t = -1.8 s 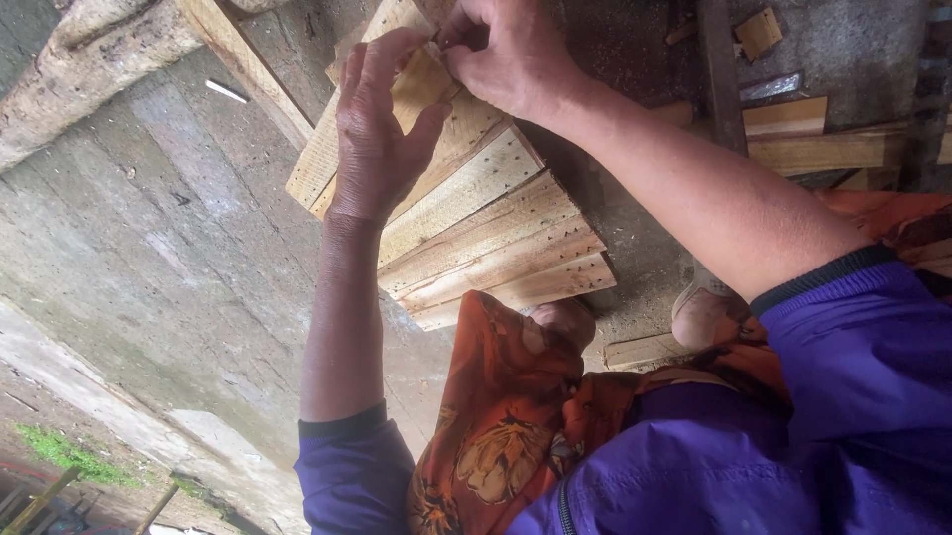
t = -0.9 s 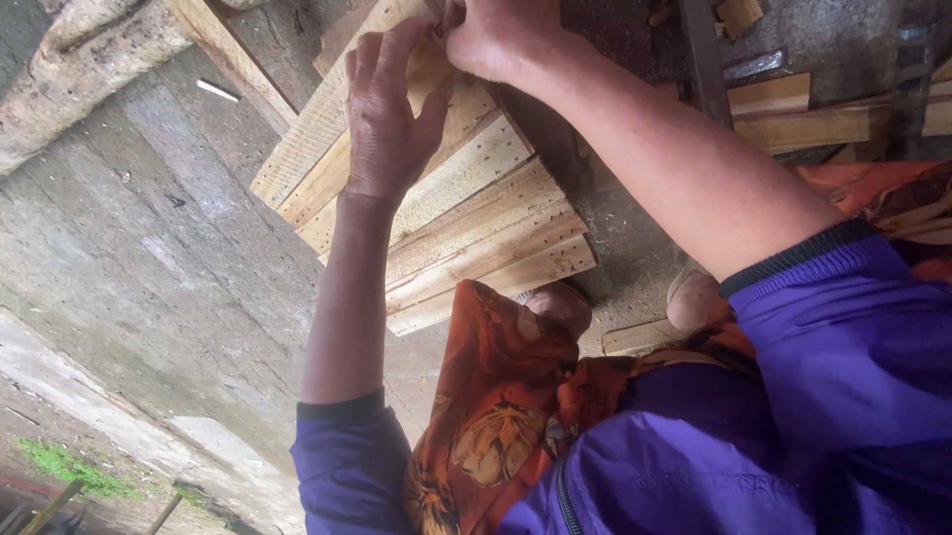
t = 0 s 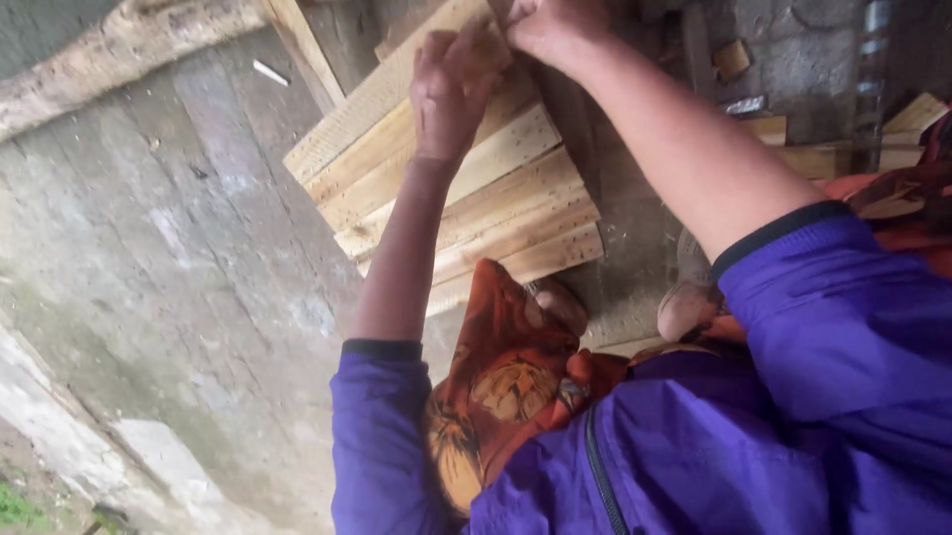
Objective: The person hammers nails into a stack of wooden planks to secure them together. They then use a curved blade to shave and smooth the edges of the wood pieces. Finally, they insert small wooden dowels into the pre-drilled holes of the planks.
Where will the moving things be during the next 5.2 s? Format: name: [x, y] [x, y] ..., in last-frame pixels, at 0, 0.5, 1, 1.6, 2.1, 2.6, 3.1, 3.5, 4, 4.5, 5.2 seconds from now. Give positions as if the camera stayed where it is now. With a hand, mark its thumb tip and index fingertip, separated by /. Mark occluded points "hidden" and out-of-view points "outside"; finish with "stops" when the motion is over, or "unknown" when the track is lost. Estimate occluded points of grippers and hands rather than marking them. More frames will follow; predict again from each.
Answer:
left hand: [489, 69]/[486, 22] [496, 68]/[477, 23] [484, 63]/[470, 26] [483, 66]/[458, 28] unknown

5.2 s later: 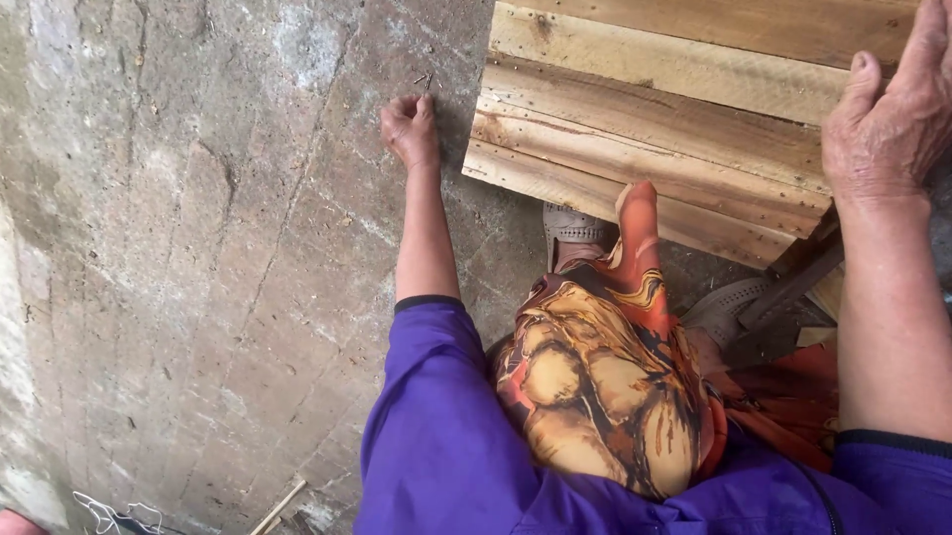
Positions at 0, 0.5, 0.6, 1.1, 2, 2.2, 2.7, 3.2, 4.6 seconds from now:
small metal nail: [415, 101] [415, 97] [418, 98] [523, 92] outside outside hidden hidden hidden
left hand: [424, 97]/[416, 102] [422, 101]/[425, 103] [418, 107]/[430, 111] [724, 114]/[728, 125] outside outside outside outside outside
right hand: [871, 55]/outside [909, 62]/outside [916, 75]/outside [823, 100]/[816, 82] outside outside outside outside outside

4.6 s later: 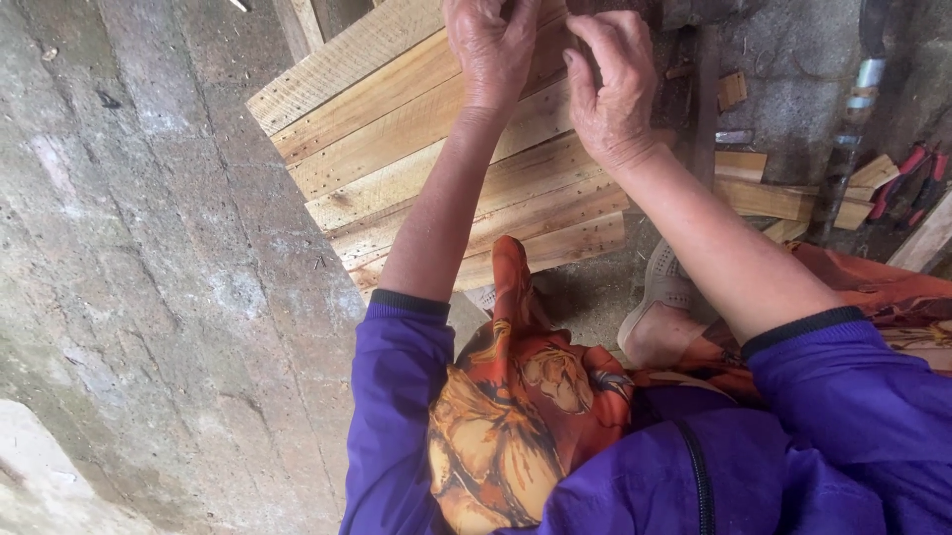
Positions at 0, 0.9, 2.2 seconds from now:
hammer with wooden handle: [707, 92] [707, 92] [654, 87]
left hand: outside/[512, 18] outside/[531, 5] outside/[525, 12]
right hand: [569, 46]/[567, 20] [696, 70]/[724, 30] [627, 67]/[630, 12]

